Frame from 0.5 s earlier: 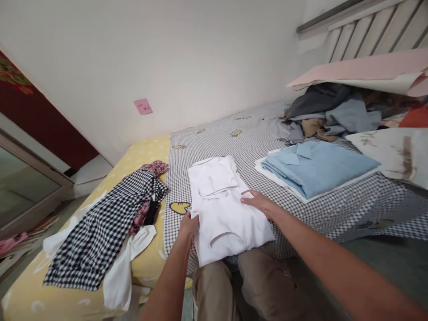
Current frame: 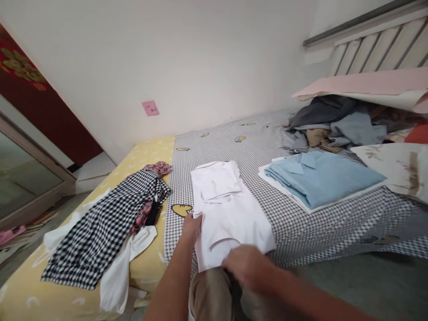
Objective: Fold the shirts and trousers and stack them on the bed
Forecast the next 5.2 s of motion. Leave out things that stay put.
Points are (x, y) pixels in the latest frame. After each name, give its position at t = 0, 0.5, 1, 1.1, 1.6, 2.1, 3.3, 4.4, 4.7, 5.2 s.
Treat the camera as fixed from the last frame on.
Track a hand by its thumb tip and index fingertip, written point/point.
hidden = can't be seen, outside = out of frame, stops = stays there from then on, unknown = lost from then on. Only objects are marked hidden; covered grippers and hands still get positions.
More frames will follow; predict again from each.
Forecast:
right hand: (232, 255)/(220, 253) (224, 217)/(217, 208) (225, 217)/(217, 207) (225, 217)/(217, 208) (225, 217)/(217, 207) (224, 217)/(217, 207) (224, 216)/(218, 207) (223, 216)/(218, 206) (223, 210)/(220, 204) (281, 222)/(276, 222)

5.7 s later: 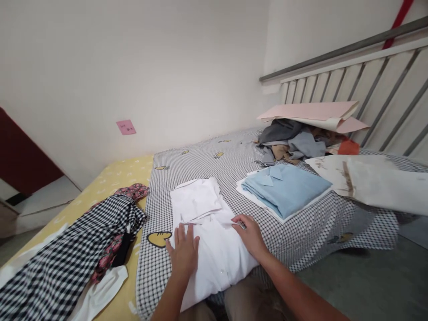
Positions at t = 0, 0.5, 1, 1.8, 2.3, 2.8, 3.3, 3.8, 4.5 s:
left hand: (195, 236)/(193, 224) (212, 237)/(211, 224) (212, 235)/(210, 223) unknown
right hand: (235, 221)/(234, 223) (238, 211)/(237, 210) (263, 260)/(257, 267) (254, 258)/(262, 268) (277, 255)/(270, 246) (254, 241)/(230, 245) (244, 252)/(228, 239) (243, 252)/(228, 238) (245, 249)/(228, 239)

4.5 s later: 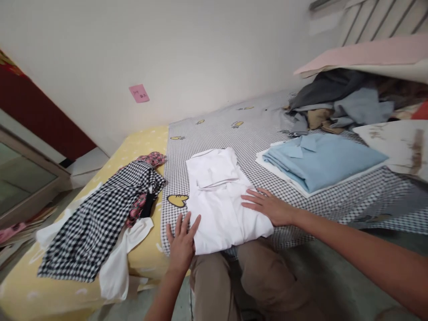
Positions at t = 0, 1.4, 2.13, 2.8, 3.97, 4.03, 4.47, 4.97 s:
white collared shirt: (224, 202) (224, 202) (222, 200) (219, 201) (218, 197) (217, 197) (227, 225) (225, 226)
left hand: (186, 236)/(198, 217) (192, 242)/(202, 229) (197, 232)/(211, 220) (197, 230)/(208, 216) (197, 231)/(206, 217) (197, 228)/(204, 216) (192, 259)/(200, 247) (180, 239)/(189, 241)
right hand: (257, 215)/(241, 205) (255, 211)/(240, 205) (253, 191)/(254, 192) (278, 209)/(258, 198) (252, 201)/(242, 198) (251, 202)/(243, 200) (272, 236)/(266, 234) (264, 216)/(268, 224)

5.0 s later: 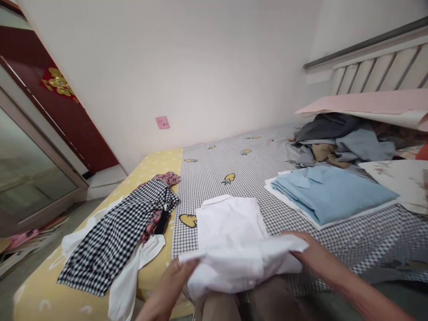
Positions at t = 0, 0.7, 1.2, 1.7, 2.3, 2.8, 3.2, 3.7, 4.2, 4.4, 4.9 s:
white collared shirt: (237, 248) (232, 234) (234, 230) (234, 228) (233, 227) (233, 230) (231, 221) stops
left hand: (196, 256)/(203, 261) (203, 211)/(201, 212) (200, 209)/(201, 212) (197, 211)/(199, 212) (202, 247)/(208, 256) (201, 258)/(204, 271) (208, 214)/(203, 201) (216, 218)/(210, 209) (218, 216)/(211, 208) stops
right hand: (275, 242)/(280, 251) (245, 200)/(246, 199) (237, 193)/(233, 180) (211, 218)/(211, 209) (211, 217)/(211, 208) (210, 215)/(211, 205) (211, 214)/(210, 203) (217, 215)/(212, 206) (279, 222)/(271, 219) (276, 235)/(270, 233) (269, 253)/(264, 241)

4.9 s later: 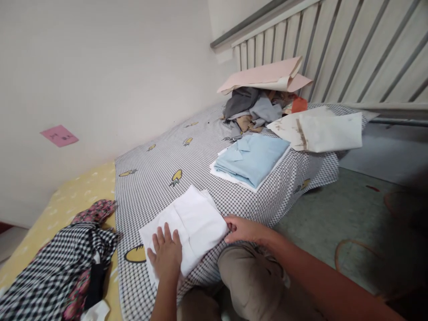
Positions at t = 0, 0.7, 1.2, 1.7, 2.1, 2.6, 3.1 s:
white collared shirt: (185, 232) (186, 233) (186, 238) (186, 238) (186, 238) (186, 238) (189, 243)
left hand: (174, 232)/(165, 226) (174, 233)/(165, 226) (175, 235)/(165, 226) (176, 236)/(167, 227) (176, 237)/(168, 227) (177, 236)/(168, 227) (148, 278)/(146, 265)
right hand: (227, 244)/(221, 233) (226, 230)/(235, 232) (182, 242)/(176, 223) (227, 212)/(222, 201) (183, 213)/(180, 202) (212, 214)/(207, 203) (213, 206)/(210, 195)

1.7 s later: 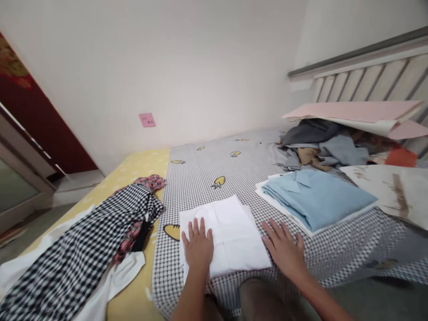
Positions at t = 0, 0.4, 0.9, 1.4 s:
left hand: (208, 231)/(201, 218) (208, 232)/(202, 219) (209, 232)/(202, 219) (178, 253)/(178, 241)
right hand: (267, 236)/(262, 222) (220, 214)/(219, 203) (248, 229)/(244, 217) (253, 222)/(251, 210)

